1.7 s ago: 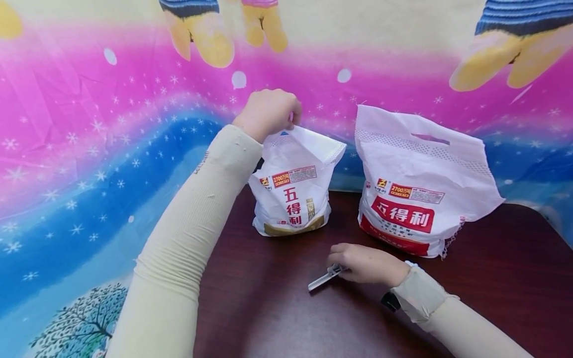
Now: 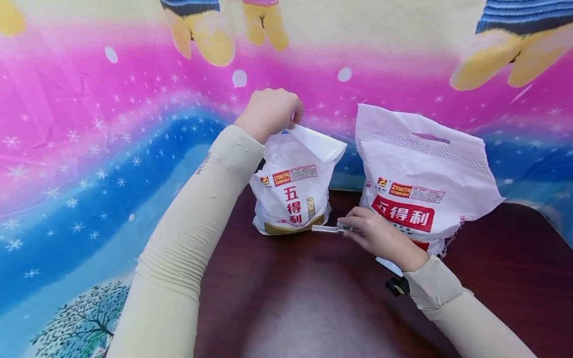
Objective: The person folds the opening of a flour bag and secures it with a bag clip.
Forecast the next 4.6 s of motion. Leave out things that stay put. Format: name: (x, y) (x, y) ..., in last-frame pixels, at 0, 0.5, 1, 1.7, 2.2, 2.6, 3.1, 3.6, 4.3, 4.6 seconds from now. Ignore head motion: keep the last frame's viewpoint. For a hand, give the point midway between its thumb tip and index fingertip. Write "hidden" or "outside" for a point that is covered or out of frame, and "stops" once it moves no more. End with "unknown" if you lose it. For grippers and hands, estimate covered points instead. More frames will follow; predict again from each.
gray bag clip: (338, 230) (341, 215) (343, 207) (347, 195) (350, 188) (352, 179) (351, 170) (351, 160) (344, 152) (341, 148)
right hand: (344, 230) (348, 217) (351, 210) (357, 199) (361, 191) (364, 182) (364, 171) (364, 160) (354, 151) (350, 148)

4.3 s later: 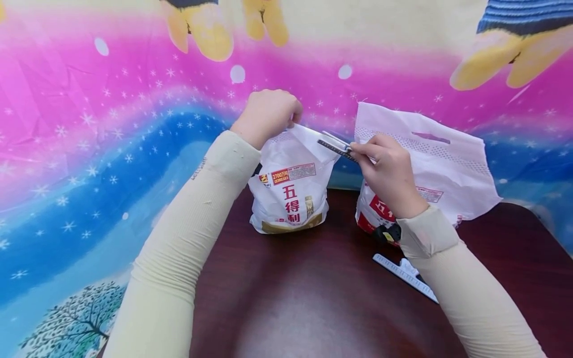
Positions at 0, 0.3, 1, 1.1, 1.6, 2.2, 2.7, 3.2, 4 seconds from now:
gray bag clip: (345, 150) (341, 147) (334, 143) (333, 143) (327, 142) (319, 141) stops
right hand: (354, 149) (351, 147) (342, 140) (341, 140) (335, 138) (325, 137) (322, 135) (323, 140) (324, 142)

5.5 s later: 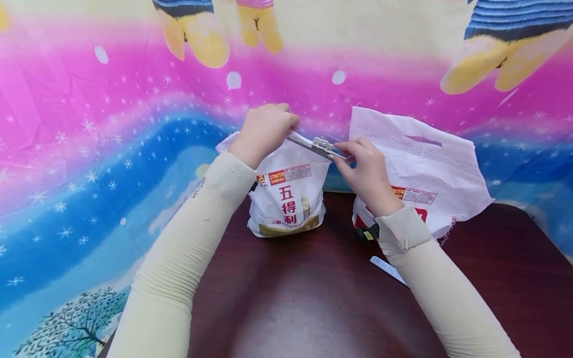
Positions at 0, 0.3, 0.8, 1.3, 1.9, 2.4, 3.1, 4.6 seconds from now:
gray bag clip: (318, 147) (320, 148) (321, 149) (322, 151) (321, 167) stops
left hand: (294, 130) (296, 131) (296, 135) (299, 138) (307, 145) (331, 142) (372, 139) (426, 136)
right hand: (337, 152) (345, 158) (367, 165) (386, 170) (403, 172) (420, 173) (449, 182) (495, 198)

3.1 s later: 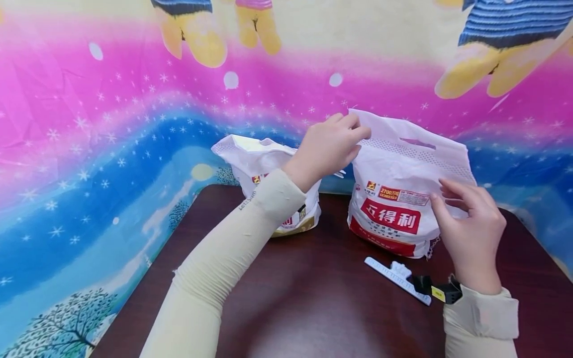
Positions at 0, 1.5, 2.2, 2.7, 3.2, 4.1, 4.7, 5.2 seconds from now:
left hand: (369, 141) (422, 138) (438, 140) (440, 142) (440, 141) (431, 140) stops
right hand: (443, 184) (487, 200) (481, 203) (474, 206) (471, 209) (469, 205) (466, 202) (453, 196)

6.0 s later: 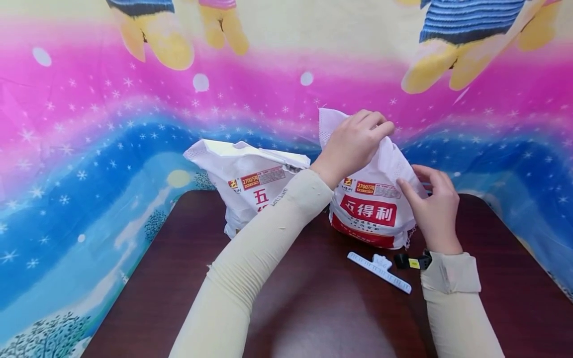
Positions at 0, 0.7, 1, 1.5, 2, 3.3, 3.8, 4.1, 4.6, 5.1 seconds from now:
left hand: (393, 136) (401, 139) (406, 153) (398, 162) (399, 164) (400, 165) (399, 165) (399, 165) (397, 167) (393, 160)
right hand: (411, 173) (408, 170) (409, 168) (407, 170) (406, 169) (403, 166) (410, 178) (415, 186) (419, 194) (419, 194)

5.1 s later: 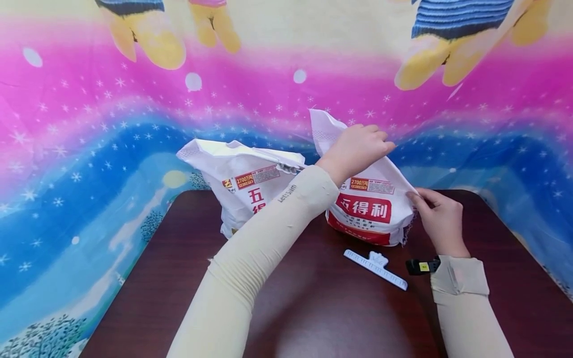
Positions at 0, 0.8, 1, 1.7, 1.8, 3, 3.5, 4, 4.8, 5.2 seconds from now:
left hand: (387, 157) (384, 146) (384, 144) (380, 143) (380, 143) (380, 137) (382, 135) (381, 136) (379, 135) (376, 138)
right hand: (413, 191) (415, 191) (415, 191) (415, 192) (415, 192) (415, 194) (416, 195) (418, 197) (388, 221) (381, 234)

